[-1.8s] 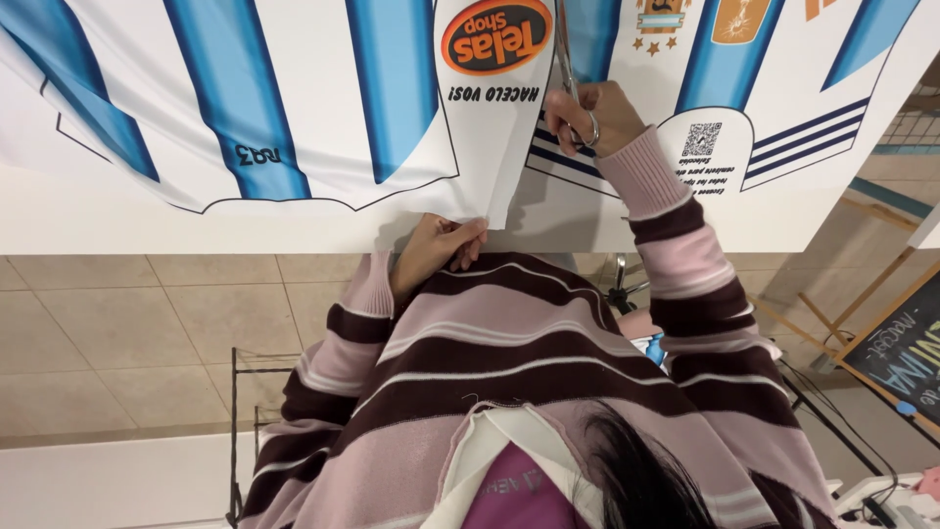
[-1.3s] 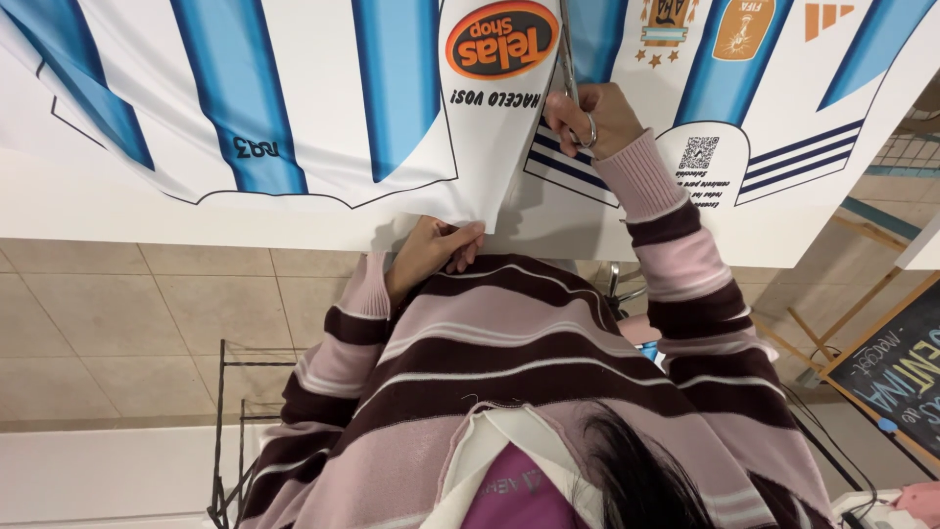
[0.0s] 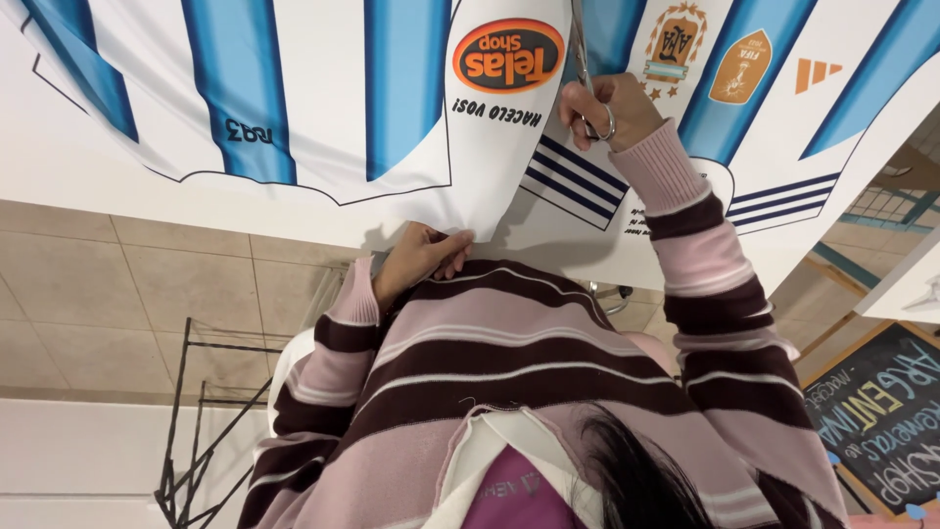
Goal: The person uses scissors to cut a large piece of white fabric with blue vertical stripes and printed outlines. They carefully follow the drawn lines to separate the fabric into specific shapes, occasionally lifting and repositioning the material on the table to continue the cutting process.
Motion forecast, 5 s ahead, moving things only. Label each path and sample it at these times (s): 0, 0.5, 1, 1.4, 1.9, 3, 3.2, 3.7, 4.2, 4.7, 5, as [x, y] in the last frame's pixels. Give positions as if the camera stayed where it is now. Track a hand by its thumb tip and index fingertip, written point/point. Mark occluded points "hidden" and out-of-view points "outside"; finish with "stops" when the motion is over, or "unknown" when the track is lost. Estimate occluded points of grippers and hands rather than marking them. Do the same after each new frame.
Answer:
metal scissors: [586, 76] [602, 60] [626, 35] [641, 20] [659, 19] outside [666, 5] [761, 104] [716, 172] [527, 170] [515, 148]
white fabric with blue stripes: [473, 91] [483, 84] [505, 74] [517, 68] [527, 55] [539, 30] [547, 18] outside outside [468, 30] [468, 38]
left hand: [470, 234]/[465, 256] [471, 226]/[468, 251] [477, 222]/[471, 248] [483, 218]/[475, 246] [484, 220]/[476, 248] [486, 220]/[478, 250] [460, 210]/[461, 232] [353, 29]/outside [322, 120]/[254, 27] [471, 130]/[470, 102] [454, 128]/[458, 121]
right hand: [567, 88]/[573, 129] [579, 92]/[601, 114] [608, 69]/[621, 90] [624, 65]/[649, 77] [652, 74]/[678, 73] [656, 54]/[684, 49] [661, 68]/[681, 64] [706, 122]/[761, 98] [663, 183]/[740, 154] [513, 191]/[513, 190] [495, 167]/[497, 169]

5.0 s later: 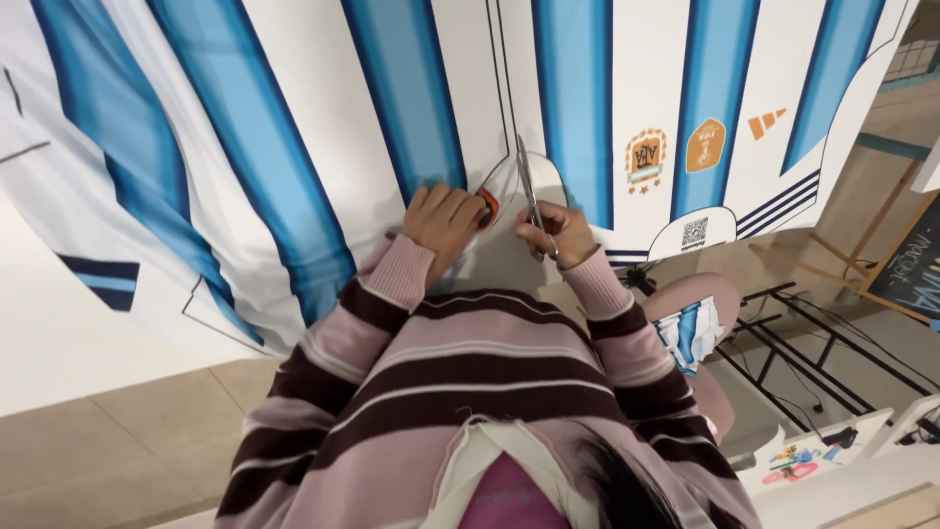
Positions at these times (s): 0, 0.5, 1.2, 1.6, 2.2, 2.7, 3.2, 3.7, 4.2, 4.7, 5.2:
metal scissors: [533, 203] [530, 189] [530, 172] [533, 163] [533, 141] [533, 139] [532, 117] [534, 117] [528, 87] [530, 84] [528, 59]
right hand: [520, 227]/[521, 227] [509, 220]/[522, 225] [515, 203]/[519, 210] [513, 198]/[522, 205] [517, 170]/[522, 187] [515, 172]/[526, 186] [514, 146]/[521, 170] [514, 152]/[525, 166] [511, 117]/[518, 141] [511, 115]/[523, 138] [509, 85]/[518, 116]

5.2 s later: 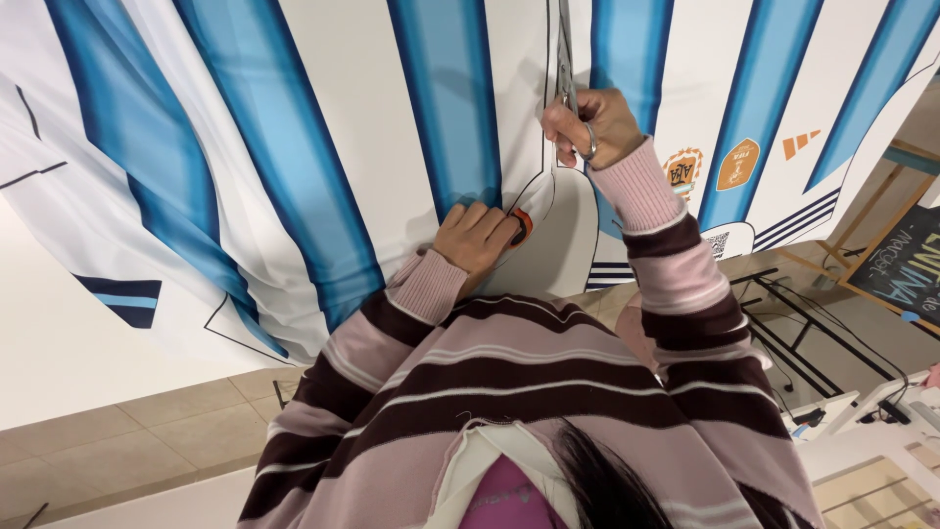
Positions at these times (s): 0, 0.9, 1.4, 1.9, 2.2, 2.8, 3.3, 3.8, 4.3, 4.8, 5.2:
metal scissors: [568, 81] [572, 55] [573, 50] [574, 24] [576, 22] outside outside [838, 84] [776, 222] [552, 180] [550, 140]
left hand: [506, 229]/[508, 227] [503, 230]/[510, 225] [505, 233]/[512, 226] [507, 234]/[514, 226] [506, 232]/[515, 224] [508, 229]/[514, 223] [513, 232]/[516, 226] [365, 141]/[329, 70] [377, 251]/[348, 190] [494, 156]/[495, 132] [492, 156]/[496, 145]
right hand: [547, 107]/[553, 137] [550, 71]/[552, 111] [548, 65]/[556, 107] [548, 36]/[558, 83] [550, 33]/[562, 79] outside/[557, 46] [548, 13]/[560, 50] [781, 95]/[831, 94] [739, 209]/[777, 220] [543, 207]/[543, 209] [535, 160]/[534, 179]

